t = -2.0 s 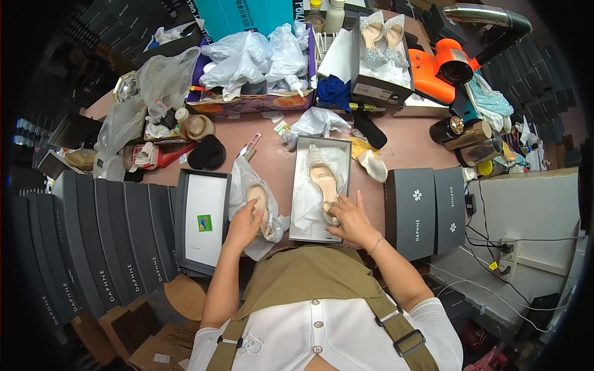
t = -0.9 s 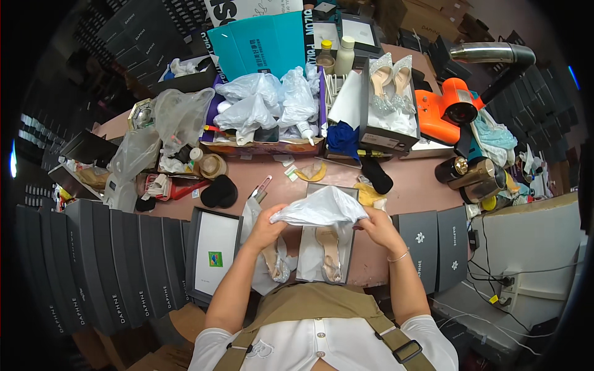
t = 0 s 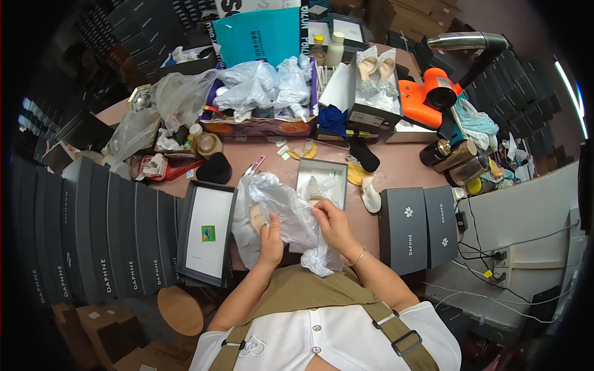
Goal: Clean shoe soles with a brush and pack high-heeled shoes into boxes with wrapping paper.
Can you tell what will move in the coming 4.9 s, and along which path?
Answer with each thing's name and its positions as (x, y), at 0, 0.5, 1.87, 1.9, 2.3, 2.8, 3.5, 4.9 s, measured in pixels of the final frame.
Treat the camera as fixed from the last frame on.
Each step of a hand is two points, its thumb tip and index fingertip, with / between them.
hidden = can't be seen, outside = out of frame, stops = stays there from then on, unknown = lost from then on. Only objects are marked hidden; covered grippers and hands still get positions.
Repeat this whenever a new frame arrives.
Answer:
silver rhinestone high-heeled shoe: (257, 217) (257, 217) (257, 217) (257, 217) (257, 217) (257, 217) (257, 217) (285, 282)
translucent white wrapping sheet: (286, 210) (268, 212) (298, 225) (299, 225) (281, 224) (286, 233) (292, 231) (259, 197)
translucent white wrapping sheet: (321, 257) (326, 150) (342, 150) stops
left hand: (274, 216)/(281, 210) (247, 201)/(249, 195) (239, 208)/(241, 199) (243, 208)/(245, 198) (224, 219)/(230, 213) (241, 220)/(240, 215) (214, 224)/(212, 224) (274, 241)/(283, 230)
right hand: (315, 211)/(317, 211) (339, 144)/(334, 137) (358, 208)/(359, 200) (354, 204)/(356, 192) (289, 199)/(291, 198) (322, 231)/(322, 223) (321, 226)/(325, 222) (297, 235)/(288, 221)

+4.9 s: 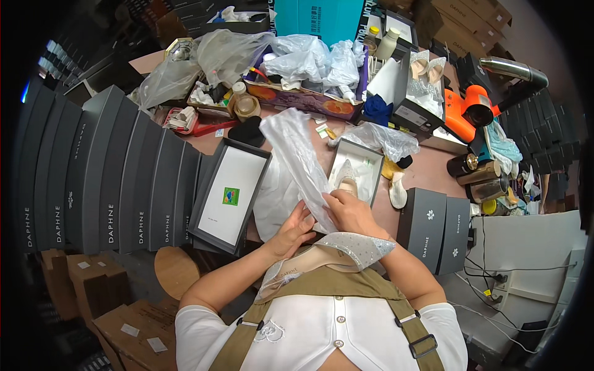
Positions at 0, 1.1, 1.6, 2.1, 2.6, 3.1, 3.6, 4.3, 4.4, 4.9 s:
silver rhinestone high-heeled shoe: (320, 258) (321, 250) (326, 248) (330, 251) (324, 247) (325, 250) (319, 243) (308, 225) (312, 216) (311, 226)
translucent white wrapping sheet: (302, 167) (318, 191) (308, 201) (305, 201) (298, 198) (313, 203) (323, 198) (317, 223) (328, 206) (331, 205)
left hand: (307, 215)/(314, 206) (306, 212)/(321, 207) (310, 214)/(320, 207) (315, 218)/(317, 209) (305, 214)/(311, 211) (326, 242)/(330, 225) (323, 233)/(328, 223) (316, 203)/(323, 187) (314, 202)/(320, 183) (315, 209)/(319, 185)
right hand: (331, 214)/(325, 198) (329, 219)/(322, 222) (338, 214)/(347, 216) (324, 206)/(319, 206) (334, 193)/(332, 195) (362, 224)/(360, 218) (371, 214)/(366, 206) (337, 218)/(325, 205) (332, 224)/(325, 214) (351, 211)/(354, 193)

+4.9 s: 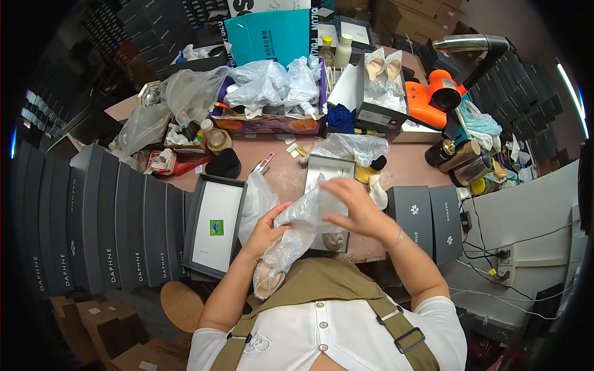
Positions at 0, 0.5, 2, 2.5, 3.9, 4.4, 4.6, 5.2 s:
silver rhinestone high-heeled shoe: (289, 243) (302, 232) (300, 227) (297, 225) (253, 211) stops
translucent white wrapping sheet: (302, 221) (296, 193) (291, 191) (291, 187) (253, 194) stops
translucent white wrapping sheet: (351, 148) (351, 148) (351, 148) (351, 148) (340, 206) (311, 210) (314, 217) (298, 222)
left hand: (291, 227)/(292, 203) (291, 210)/(283, 195) (289, 209)/(284, 190) (285, 207)/(282, 189) (304, 228)/(307, 207) (278, 239)/(276, 237) (275, 243)/(275, 239) (233, 237)/(232, 226)
right hand: (323, 223)/(323, 205) (293, 207)/(295, 200) (303, 203)/(296, 181) (307, 204)/(298, 177) (346, 190)/(342, 194) (366, 180)/(351, 173) (333, 203)/(331, 182) (355, 209)/(352, 204)

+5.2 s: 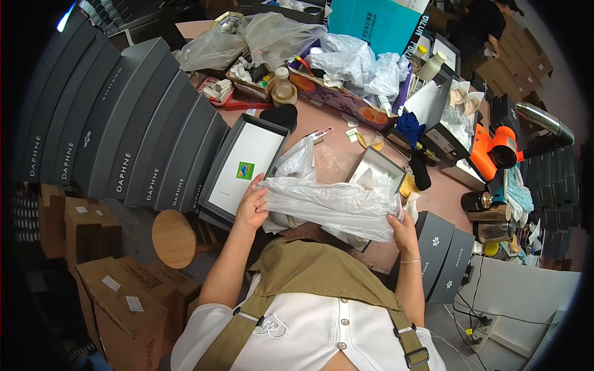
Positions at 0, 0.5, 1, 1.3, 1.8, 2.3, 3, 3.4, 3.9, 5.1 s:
translucent white wrapping sheet: (329, 204) (329, 209) (327, 210) (337, 219) (338, 214) (339, 221) (318, 210) stops
left hand: (263, 192)/(266, 180) (268, 189)/(266, 175) (260, 188)/(267, 187) (275, 218)/(283, 203) (267, 191)/(276, 184) (288, 198)/(288, 190) (301, 186)/(303, 182) (297, 183)/(296, 182) (289, 174)/(289, 169) (316, 212)/(317, 209)
right hand: (388, 216)/(386, 209) (391, 213)/(390, 208) (405, 205)/(403, 204) (411, 211)/(408, 202) (405, 225)/(404, 224) (372, 218)/(371, 192) (327, 201)/(336, 200) (321, 196)/(323, 194) (318, 198)/(321, 194) (337, 201)/(341, 203)

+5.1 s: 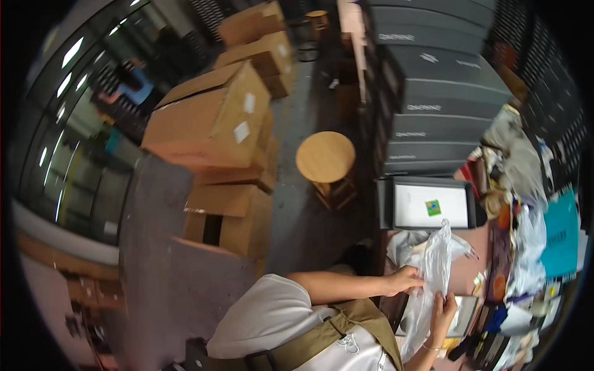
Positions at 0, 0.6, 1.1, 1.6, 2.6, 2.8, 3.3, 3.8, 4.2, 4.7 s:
silver rhinestone high-heeled shoe: (444, 314) (444, 314) (444, 314) (444, 314) (444, 314) (444, 314) (438, 315) (405, 304) (419, 306) (411, 299)
translucent white wrapping sheet: (429, 283) (419, 283) (436, 287) (441, 286) (441, 301) (445, 336) (463, 345) (450, 277) (454, 285) (441, 283)
left hand: (424, 283)/(424, 282) (419, 272)/(421, 274) (438, 260)/(442, 267) (464, 246)/(465, 242) (459, 266)/(461, 262) (433, 299)/(434, 295) (430, 319)/(433, 320) (439, 296)/(433, 304) (446, 296)/(444, 300) (425, 301)/(419, 304)
right hand: (440, 295)/(439, 299) (429, 287)/(431, 289) (445, 293)/(446, 293) (413, 335)/(413, 331) (436, 319)/(442, 317) (439, 351)/(441, 351) (451, 357)/(465, 352) (429, 313)/(439, 303) (439, 327)/(440, 323) (451, 325)/(450, 319)

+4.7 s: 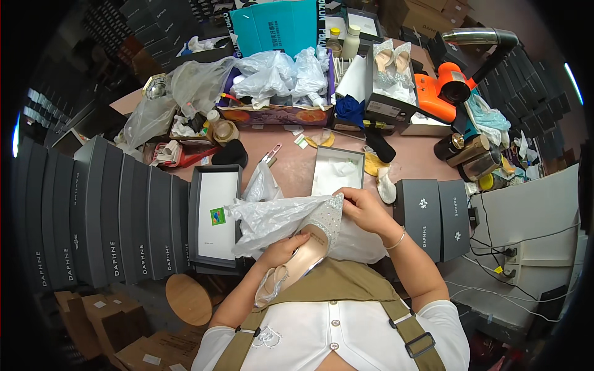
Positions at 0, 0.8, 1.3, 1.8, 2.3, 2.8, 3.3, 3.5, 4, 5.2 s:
silver rhinestone high-heeled shoe: (304, 252) (296, 241) (300, 248) (286, 252) (287, 252) (298, 264) (302, 257) (296, 260) (288, 216) (296, 228)
translucent white wrapping sheet: (288, 221) (312, 229) (316, 214) (321, 229) (324, 234) (322, 243) (332, 239) (330, 229) (295, 197) (312, 211)
left hand: (308, 236)/(314, 237) (295, 222)/(292, 198) (305, 225)/(300, 202) (290, 233)/(290, 213) (295, 241)/(293, 216) (306, 244)/(305, 217) (314, 241)/(314, 223) (307, 238)/(307, 212) (282, 200)/(268, 183) (305, 218)/(299, 196)
right hand: (339, 202)/(333, 201) (319, 230)/(305, 233) (314, 244)/(307, 242) (337, 215)/(332, 193) (345, 211)/(346, 212) (334, 235)/(325, 234) (344, 234)/(330, 224) (348, 221)/(339, 206) (293, 175)/(299, 176) (322, 176)/(327, 177)

